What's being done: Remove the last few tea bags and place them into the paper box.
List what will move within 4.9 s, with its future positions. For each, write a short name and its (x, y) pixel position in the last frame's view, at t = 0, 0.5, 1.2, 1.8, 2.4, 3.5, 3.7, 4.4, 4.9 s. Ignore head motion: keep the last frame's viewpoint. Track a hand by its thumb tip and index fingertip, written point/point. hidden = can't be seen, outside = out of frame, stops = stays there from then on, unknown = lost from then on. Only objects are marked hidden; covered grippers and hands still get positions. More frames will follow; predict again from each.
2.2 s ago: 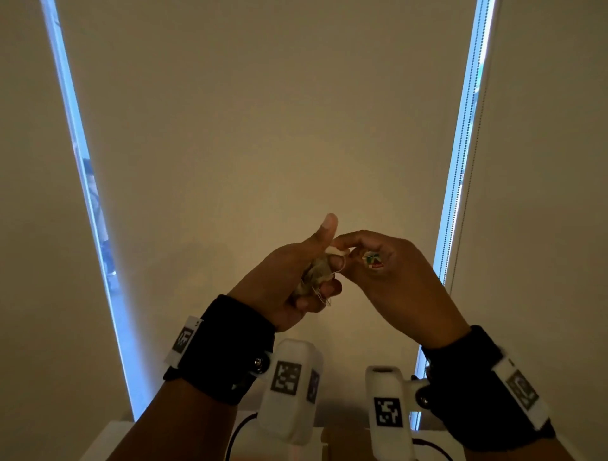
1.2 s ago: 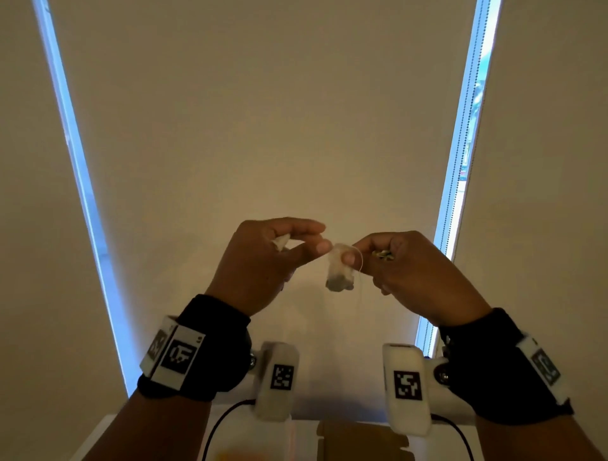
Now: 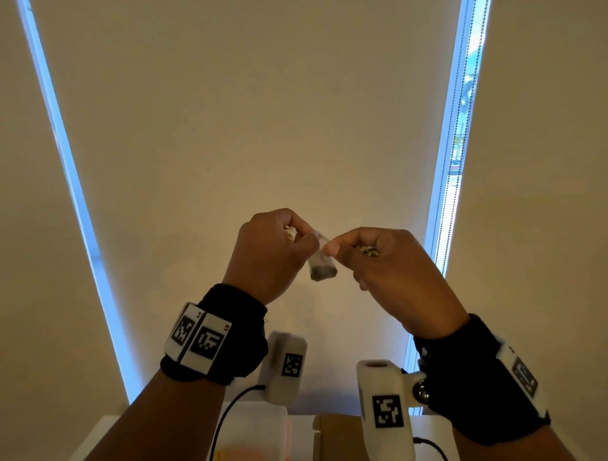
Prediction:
tea bag with green and red tag: (368, 251) (364, 280) (368, 259) (371, 240) (366, 244) (341, 251) (343, 253) (344, 277) (369, 425)
white tea bag with string: (321, 259) (324, 237) (327, 261) (331, 242) (321, 240) (340, 230) (342, 233) hidden hidden
left hand: (315, 233)/(313, 242) (308, 211)/(314, 219) (338, 234)/(333, 253) (333, 217)/(336, 234) (313, 216)/(319, 230) (322, 227)/(332, 226) (328, 231)/(336, 227) (360, 287)/(349, 264) (366, 441)/(365, 405)
right hand: (334, 241)/(327, 252) (327, 273)/(318, 278) (342, 226)/(341, 245) (336, 226)/(343, 238) (367, 240)/(363, 215) (354, 253)/(361, 239) (354, 252)/(352, 230) (350, 280)/(355, 263) (367, 426)/(368, 402)

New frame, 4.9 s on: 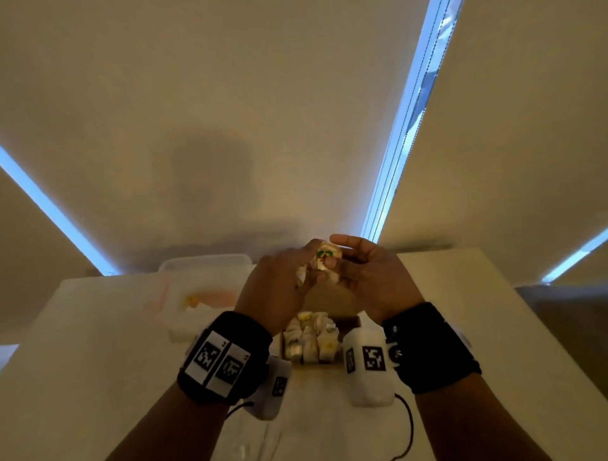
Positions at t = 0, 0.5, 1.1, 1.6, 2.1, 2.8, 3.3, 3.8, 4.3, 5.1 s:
tea bag with green and red tag: (328, 259) (336, 342) (351, 325) (335, 321) (340, 319) hidden hidden hidden hidden hidden
tea bag with yellow tag: hidden hidden hidden hidden (330, 342) (280, 222) (307, 105) (286, 76) (269, 58) (313, 86)
flat tea bag with green and red tag: hidden hidden hidden hidden hidden hidden (225, 115) (219, 75) (205, 71) (229, 73)
left hand: (324, 272)/(325, 242) (327, 358)/(328, 328) (331, 351)/(334, 339) (328, 358)/(333, 358) (300, 300)/(321, 317) (278, 169)/(303, 207) (264, 102)/(274, 107) (274, 67)/(263, 76) (247, 51)/(264, 78) (283, 28)/(302, 105)
right hand: (326, 260)/(329, 240) (339, 352)/(338, 335) (359, 322)/(351, 319) (347, 319)/(339, 316) (351, 308)/(347, 304) (287, 217)/(285, 214) (321, 100)/(304, 96) (294, 65)/(277, 84) (286, 34)/(289, 42) outside

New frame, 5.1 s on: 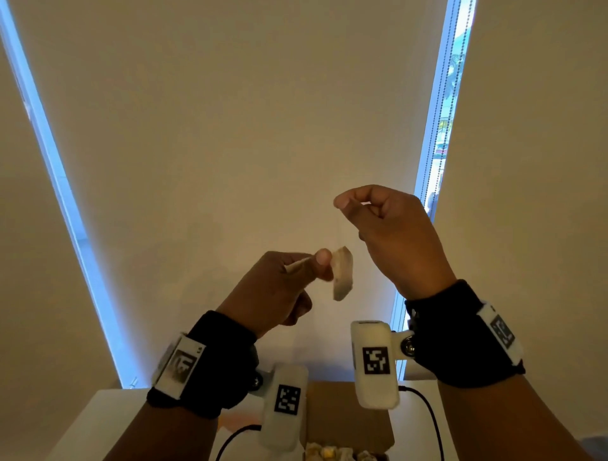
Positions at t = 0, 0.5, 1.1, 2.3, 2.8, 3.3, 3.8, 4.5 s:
tea bag with yellow tag: (342, 273) (343, 268) (357, 262) (325, 213) (337, 253) (329, 225) (328, 218) (318, 223)
flat tea bag with green and red tag: (296, 264) (306, 245) (323, 248) (291, 191) (319, 222) (299, 209) (299, 207) (285, 218)
left hand: (327, 248)/(335, 278) (329, 245)/(332, 251) (353, 244)/(355, 259) (321, 182)/(321, 224) (348, 228)/(339, 260) (321, 207)/(327, 225) (320, 205)/(329, 218) (302, 219)/(302, 223)
right hand: (345, 193)/(339, 198) (353, 190)/(344, 195) (374, 181)/(369, 191) (361, 275)/(345, 279) (353, 207)/(357, 213) (338, 216)/(335, 217) (331, 215)/(336, 209) (321, 220)/(305, 213)

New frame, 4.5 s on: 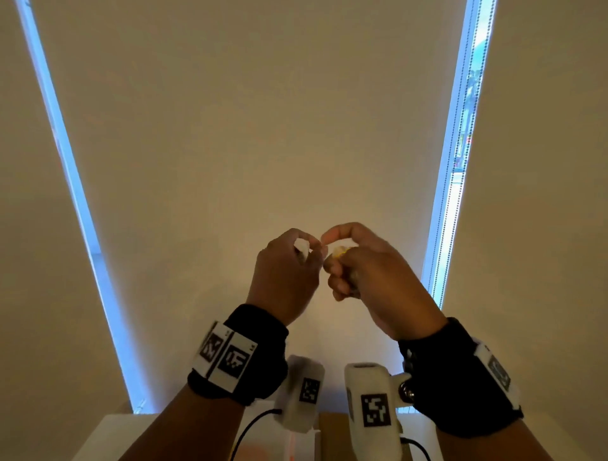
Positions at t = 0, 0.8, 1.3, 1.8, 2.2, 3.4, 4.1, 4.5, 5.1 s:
tea bag with yellow tag: (338, 255) (365, 233) (387, 216) (368, 249) (375, 251) hidden hidden hidden hidden
tea bag with yellow tag: hidden (333, 249) (351, 227) (339, 268) (336, 265) (333, 251) (324, 237) (336, 262) (331, 259)
left hand: (320, 248)/(320, 252) (310, 238)/(318, 250) (298, 271)/(310, 281) (329, 254)/(336, 236) (321, 242)/(327, 251) (332, 217)/(330, 226) (314, 203)/(318, 213) (346, 226)/(347, 240) (329, 237)/(328, 248)
right hand: (342, 251)/(324, 244) (341, 226)/(337, 240) (363, 204)/(355, 221) (338, 241)/(335, 260) (343, 245)/(341, 255) (309, 307)/(299, 324) (340, 315)/(321, 316) (363, 257)/(367, 277) (351, 238)/(348, 254)

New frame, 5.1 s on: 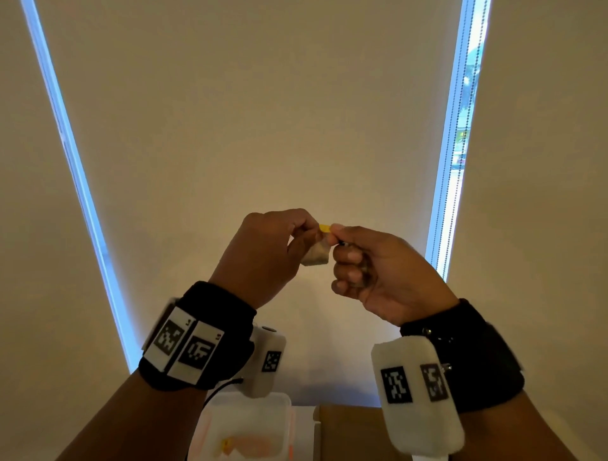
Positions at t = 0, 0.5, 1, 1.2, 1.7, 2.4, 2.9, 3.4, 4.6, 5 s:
tea bag with yellow tag: hidden (361, 246) (356, 252) (356, 248) (338, 230) (330, 234) (330, 243) (326, 269) (336, 256) (336, 259)
tea bag with yellow tag: (316, 248) (321, 238) (307, 225) (306, 228) (325, 247) (327, 231) (325, 239) (324, 264) (335, 253) (335, 256)
flat tea bag with green and red tag: hidden hidden hidden hidden hidden hidden hidden (285, 259) (316, 233) (316, 233)
left hand: (315, 227)/(315, 238) (316, 211)/(328, 233) (295, 204)/(307, 214) (296, 208)/(308, 215) (320, 226)/(323, 229) (332, 214)/(318, 202) (333, 245)/(324, 234) (277, 209)/(296, 208) (301, 235)/(310, 226) (305, 232)/(308, 234)
right hand: (335, 227)/(331, 242) (326, 227)/(317, 246) (357, 242)/(344, 226) (361, 240)/(356, 223) (334, 232)/(347, 227) (339, 230)/(333, 220) (331, 232)/(332, 218) (314, 254)/(304, 231) (329, 239)/(317, 233) (328, 243)/(316, 236)

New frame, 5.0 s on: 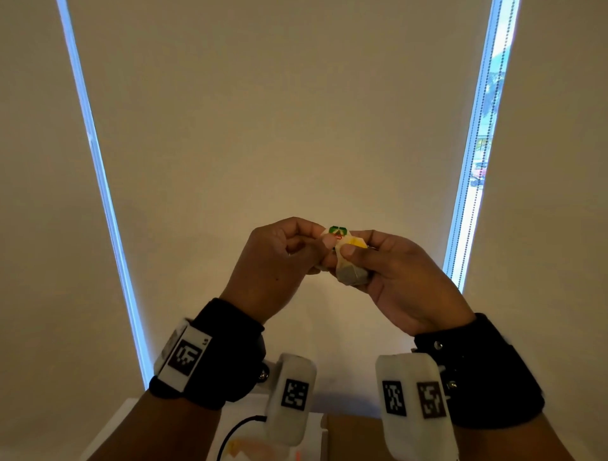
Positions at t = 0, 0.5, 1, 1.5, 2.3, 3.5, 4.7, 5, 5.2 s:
tea bag with yellow tag: (353, 265) (364, 267) hidden hidden hidden hidden outside stops
tea bag with yellow tag: (352, 262) (363, 264) (366, 259) hidden hidden hidden outside stops
flat tea bag with green and red tag: (334, 239) (318, 253) (343, 264) (341, 258) (345, 272) outside outside stops
left hand: (324, 237)/(327, 239) (304, 236)/(320, 232) (336, 260)/(322, 221) (338, 257)/(327, 242) (344, 272)/(335, 258) outside outside outside outside
right hand: (346, 249)/(334, 241) (366, 256)/(377, 246) (363, 259)/(369, 243) (347, 255)/(345, 234) (349, 278)/(340, 257) outside outside outside outside

